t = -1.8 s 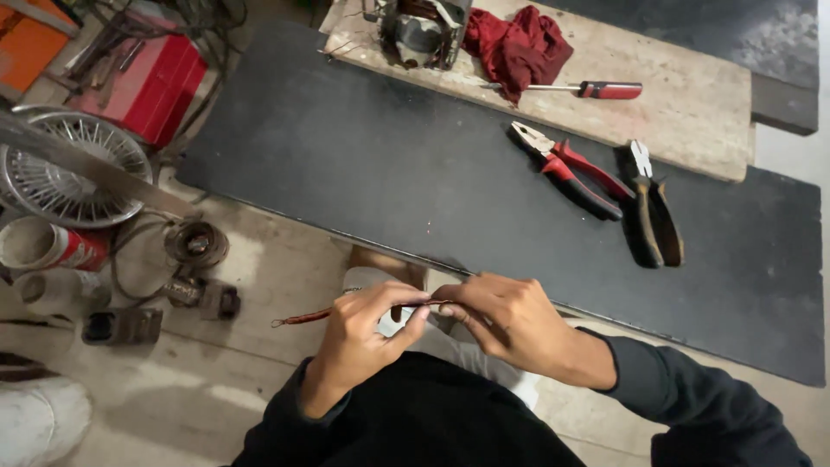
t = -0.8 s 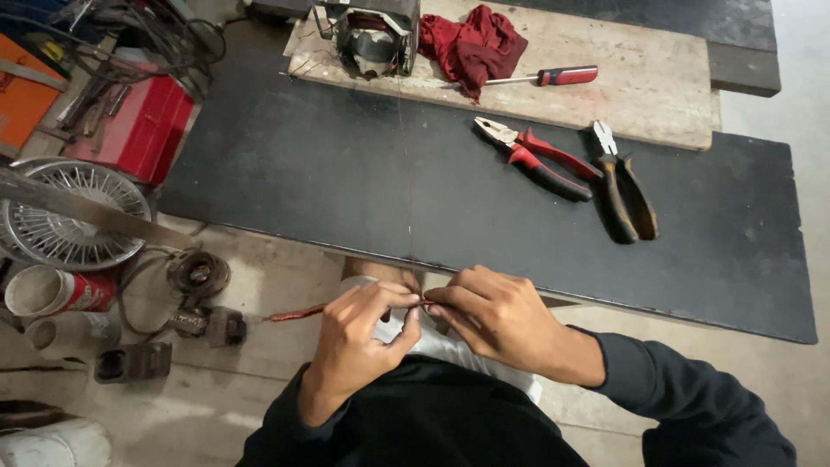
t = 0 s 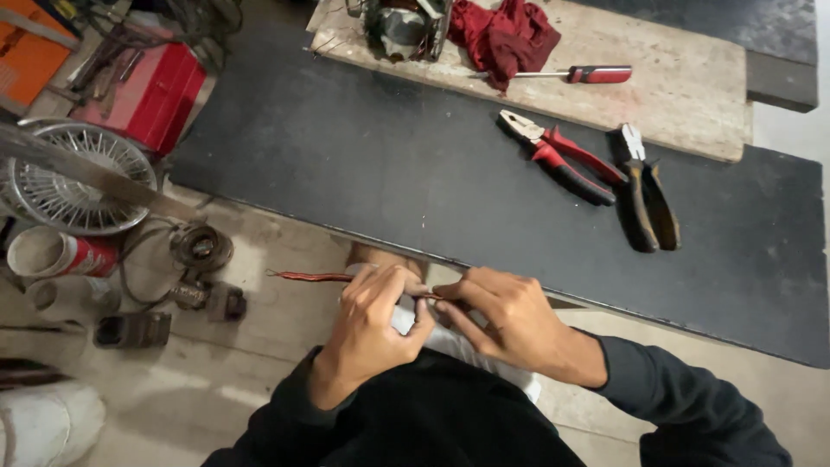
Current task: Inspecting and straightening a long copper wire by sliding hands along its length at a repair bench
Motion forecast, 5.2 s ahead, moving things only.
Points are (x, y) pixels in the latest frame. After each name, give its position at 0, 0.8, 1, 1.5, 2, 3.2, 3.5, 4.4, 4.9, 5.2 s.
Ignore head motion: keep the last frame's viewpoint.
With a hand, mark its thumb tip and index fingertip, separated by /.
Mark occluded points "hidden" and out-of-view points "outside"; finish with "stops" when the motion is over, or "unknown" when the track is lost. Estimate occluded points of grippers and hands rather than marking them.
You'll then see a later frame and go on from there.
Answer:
long wound copper wire bundle: (381, 284) (370, 306) (365, 302) (362, 304) (369, 295) (372, 288) (372, 290) (367, 272) stops
left hand: (420, 297)/(414, 296) (424, 303)/(420, 292) (424, 299)/(423, 291) (422, 301)/(420, 286) (422, 290)/(421, 284) (425, 289)/(419, 276) (423, 292)/(416, 276) (424, 281)/(422, 273) stops
right hand: (441, 305)/(441, 297) (447, 295)/(446, 298) (445, 296)/(448, 296) (445, 297)/(445, 291) (445, 285)/(458, 298) (446, 280)/(445, 274) (454, 278)/(450, 275) (447, 282)/(453, 280) stops

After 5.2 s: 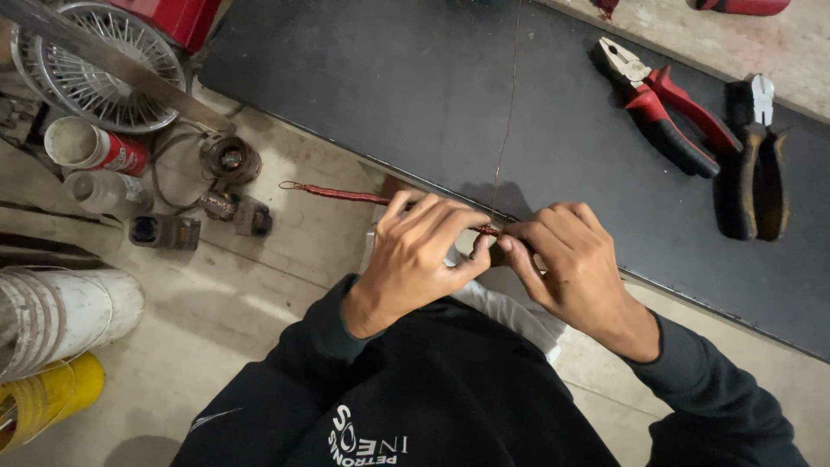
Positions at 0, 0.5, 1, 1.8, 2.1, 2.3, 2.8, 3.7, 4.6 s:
long wound copper wire bundle: (418, 208) (416, 207) (422, 206) (419, 206) (418, 207) (421, 196) (411, 184) (378, 196) (350, 81)
left hand: (484, 234)/(487, 222) (477, 241)/(478, 228) (478, 236)/(480, 225) (477, 239)/(477, 229) (473, 236)/(475, 228) (476, 230)/(481, 216) (511, 232)/(494, 170) (495, 179)/(497, 172) (477, 140)/(504, 153)
right hand: (507, 240)/(507, 238) (500, 241)/(499, 239) (500, 244)/(500, 238) (499, 243)/(497, 236) (497, 243)/(498, 234) (501, 239)/(496, 233) (534, 226)/(526, 262) (517, 213)/(543, 172) (514, 188)/(513, 175)

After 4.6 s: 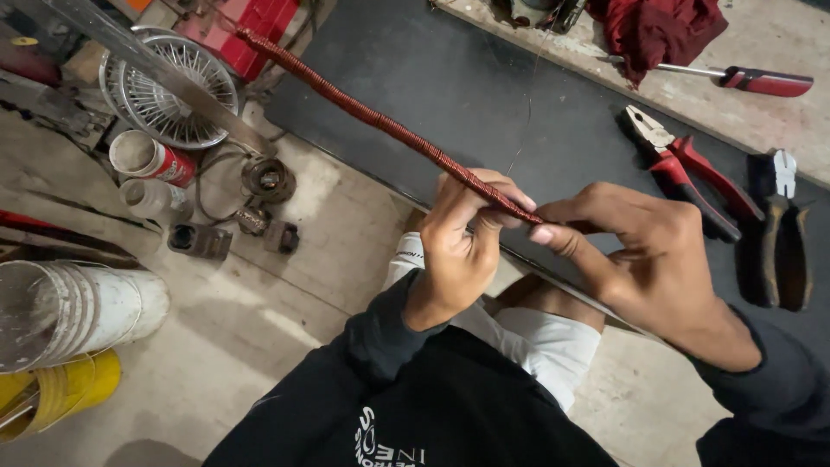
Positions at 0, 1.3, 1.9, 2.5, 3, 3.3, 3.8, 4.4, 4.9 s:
long wound copper wire bundle: (399, 134) (402, 151) (391, 186) (395, 207) (400, 218) (403, 205) (399, 161) (416, 136) (416, 126)
left hand: (505, 192)/(529, 204) (510, 184)/(524, 190) (514, 205)/(521, 188) (508, 213)/(507, 201) (516, 223)/(519, 216) (514, 214)/(522, 202) (500, 193)/(520, 199) (503, 191)/(517, 193) (499, 178)/(513, 187)
right hand: (537, 237)/(536, 225) (539, 218)/(538, 201) (542, 224)/(542, 212) (533, 235)/(541, 216) (543, 235)/(541, 221) (545, 226)/(541, 211) (540, 213)/(539, 234) (535, 199)/(514, 235) (523, 217)/(524, 201)

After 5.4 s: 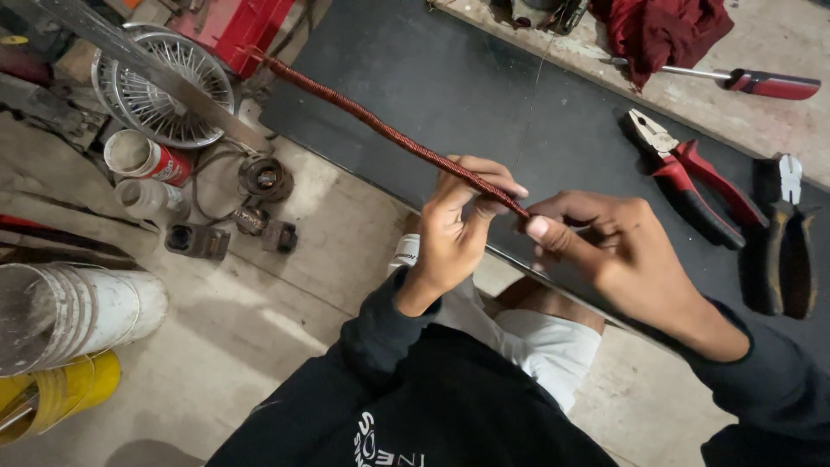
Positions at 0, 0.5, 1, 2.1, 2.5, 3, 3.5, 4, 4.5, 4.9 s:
long wound copper wire bundle: (402, 140) (425, 116) (429, 129) (436, 114) (418, 133) (432, 116) (458, 92) (449, 105) stops
left hand: (501, 193)/(522, 194) (506, 192)/(523, 186) (514, 183)/(514, 177) (506, 178)/(524, 183) (511, 176)/(518, 179) (509, 171)/(521, 175) (520, 167)/(529, 171) (514, 164)/(521, 173) (507, 176)/(493, 152) (510, 192)/(500, 178)
right hand: (528, 226)/(527, 246) (540, 208)/(526, 247) (532, 196)/(542, 190) (529, 211)/(518, 239) (523, 215)/(531, 192) (534, 194)/(527, 200) (529, 183)/(533, 219) (524, 193)/(536, 186) (522, 198)/(533, 189) (519, 203)/(531, 199)

